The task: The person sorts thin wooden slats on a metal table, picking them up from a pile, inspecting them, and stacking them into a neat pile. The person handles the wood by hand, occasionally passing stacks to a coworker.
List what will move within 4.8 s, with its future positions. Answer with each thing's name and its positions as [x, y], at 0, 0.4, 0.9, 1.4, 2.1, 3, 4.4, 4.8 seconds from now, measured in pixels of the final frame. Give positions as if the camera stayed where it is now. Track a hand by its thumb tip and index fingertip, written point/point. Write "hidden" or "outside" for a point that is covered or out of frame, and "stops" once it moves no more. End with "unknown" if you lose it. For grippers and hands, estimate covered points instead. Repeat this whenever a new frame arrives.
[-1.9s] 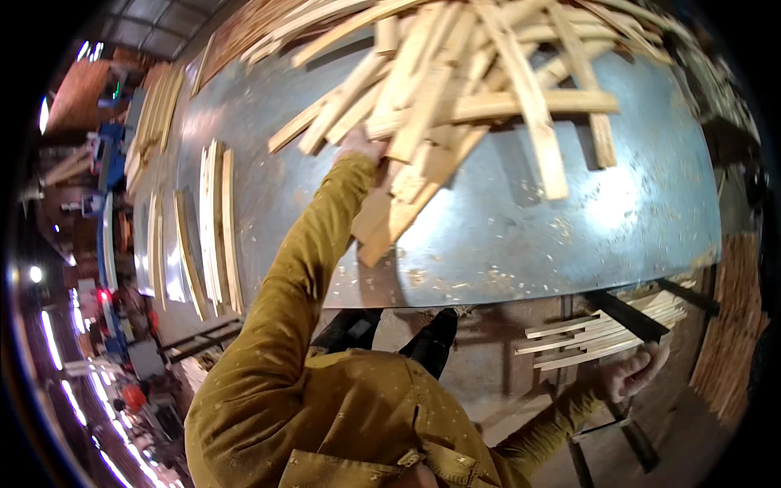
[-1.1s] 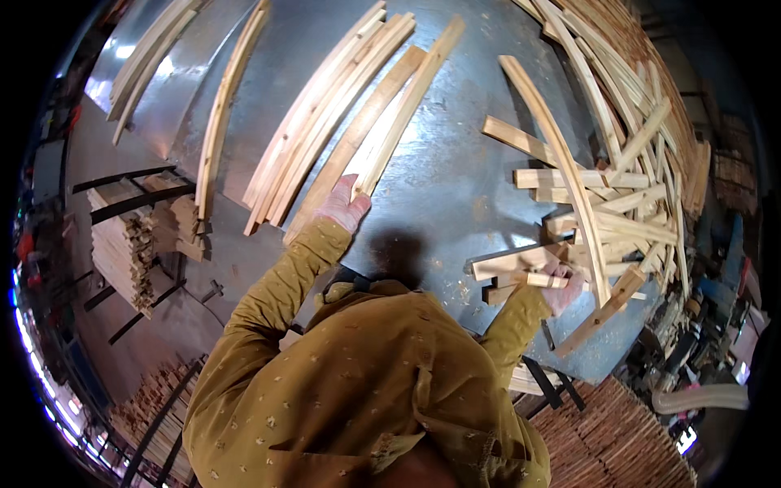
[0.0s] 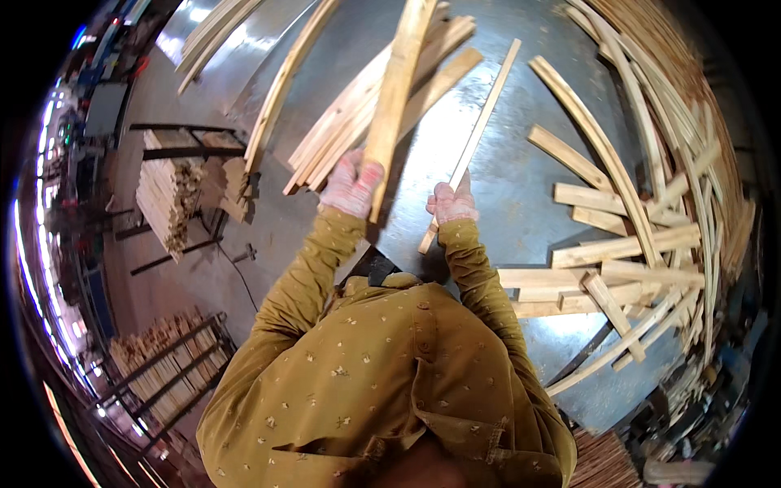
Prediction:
wide pale wooden slat: [400, 85] [348, 89] [326, 108] [324, 102] [279, 105] [267, 140] hidden hidden
pale wooden slat: [477, 132] [411, 108] [398, 103] [433, 94] stops
wide tan wooden slat: [427, 98] [427, 98] [427, 98] [427, 98] [389, 132] [434, 138] hidden hidden
bundle of wooden slats: [356, 107] [356, 107] [356, 107] [356, 107] [356, 107] [356, 107] [356, 107] [345, 122]
thin pale wooden slat: hidden hidden hidden hidden [339, 98] [353, 116] [280, 91] [264, 99]
left hand: [369, 165]/[359, 154] [325, 122]/[316, 112] [311, 118]/[327, 106] [315, 142]/[325, 121] [284, 108]/[272, 97] [299, 199]/[293, 183] [267, 137]/[255, 100] [314, 146]/[306, 106]
right hand: [443, 184]/[452, 167] [385, 142]/[429, 134] [388, 122]/[404, 126] [434, 140]/[466, 133] [392, 123]/[418, 95] [425, 146]/[430, 117] [294, 91]/[331, 90] [359, 139]/[393, 135]

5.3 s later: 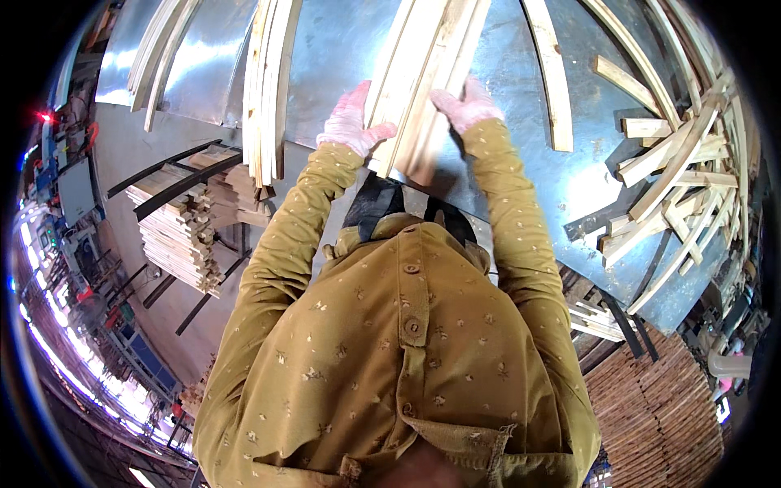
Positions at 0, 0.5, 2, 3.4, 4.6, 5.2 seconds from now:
bundle of wooden slats: [423, 76] [433, 56] [393, 50] [419, 0] [398, 71] [398, 71]
yellowish wooden slat: hidden hidden hidden [615, 29] [494, 69] [395, 39]
pair of knotty wooden slats: hidden hidden hidden hidden [644, 201] [621, 121]
left hand: [392, 130]/[364, 83] [399, 146]/[374, 88] [237, 117]/[224, 115] [407, 103]/[364, 54] [509, 81]/[498, 74] [383, 50]/[362, 17]
right hand: [432, 94]/[470, 72] [445, 109]/[477, 72] outside [529, 87]/[530, 80] [667, 227]/[684, 205] [623, 133]/[595, 112]

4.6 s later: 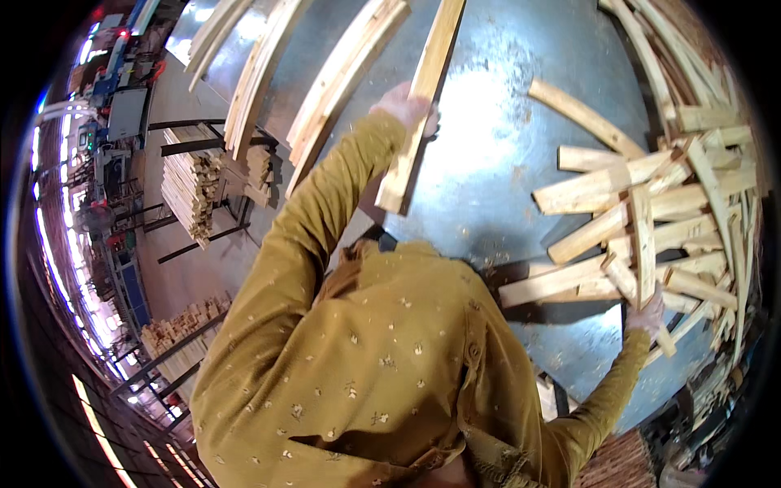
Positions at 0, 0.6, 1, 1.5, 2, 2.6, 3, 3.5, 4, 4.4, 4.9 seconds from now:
yellowish wooden slat: [423, 91] [342, 62] [317, 69] [330, 63] hidden hidden hidden hidden hidden hidden hidden
pair of knotty wooden slats: [610, 271] [531, 138] [416, 99] [364, 102] hidden hidden hidden hidden hidden hidden hidden
narrow wooden slat: hidden hidden hidden hidden [524, 352] [537, 402] hidden hidden hidden hidden hidden
thin pale wooden slat: hidden hidden hidden hidden hidden hidden hidden [358, 94] [354, 90] [388, 69] [288, 47]
thin pale wooden slat: hidden hidden hidden hidden hidden hidden hidden [366, 98] [365, 86] [419, 91] [351, 78]
left hand: [427, 101]/[429, 97] [332, 70]/[324, 43] [325, 92]/[326, 74] [314, 80]/[314, 63] [423, 91]/[433, 37] [406, 119]/[398, 76] [391, 184]/[349, 148] [278, 194]/[310, 190] [313, 174]/[296, 149] [381, 167]/[395, 144] [271, 121]/[259, 112]
right hand: [633, 307]/[660, 283] [528, 148]/[507, 130] [416, 80]/[435, 100] [365, 94]/[412, 86] [504, 368]/[525, 363] [527, 398]/[519, 392] [547, 410]/[549, 411] [403, 193]/[428, 169] [361, 128]/[378, 114] [399, 137]/[426, 112] [348, 134]/[383, 111]

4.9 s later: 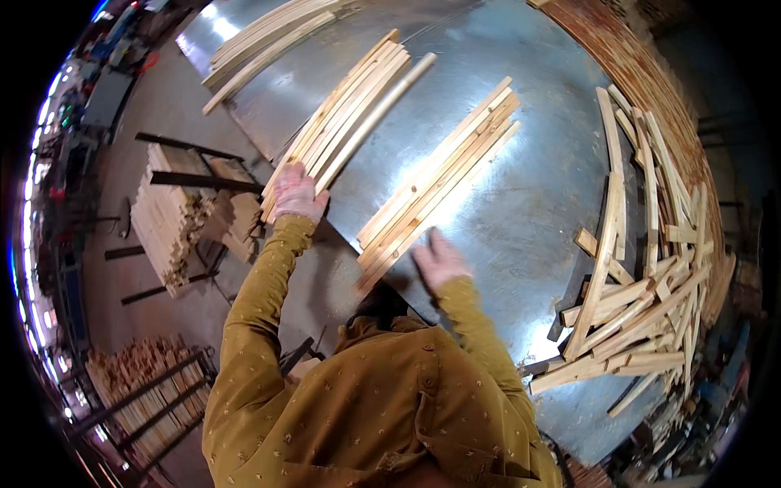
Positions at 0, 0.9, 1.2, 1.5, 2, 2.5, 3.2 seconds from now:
thin pale wooden slat: [370, 122] [398, 142] hidden hidden hidden hidden hidden
knotty wooden slat: [600, 268] [513, 217] [516, 219] [519, 218] [464, 187] [468, 176] hidden
pale wooden slat: [614, 159] [601, 180] [528, 227] [525, 224] [468, 193] [471, 185] hidden
reddish wooden slat: hidden [666, 299] [666, 299] [673, 303] [580, 268] [494, 210] [494, 210]
wide pale wooden slat: hidden hidden [602, 300] [602, 300] [602, 300] [619, 300] [567, 274]
left hand: [323, 201]/[308, 185] [504, 220]/[514, 249] [524, 254]/[521, 258] [508, 274]/[499, 241] [434, 254]/[424, 217] [442, 252]/[455, 211] [553, 310]/[547, 299]
right hand: [425, 250]/[453, 228] [593, 226]/[609, 216] [525, 289]/[550, 267] [618, 315]/[638, 321] [519, 277]/[520, 268] [579, 298]/[606, 321] [643, 327]/[650, 344]

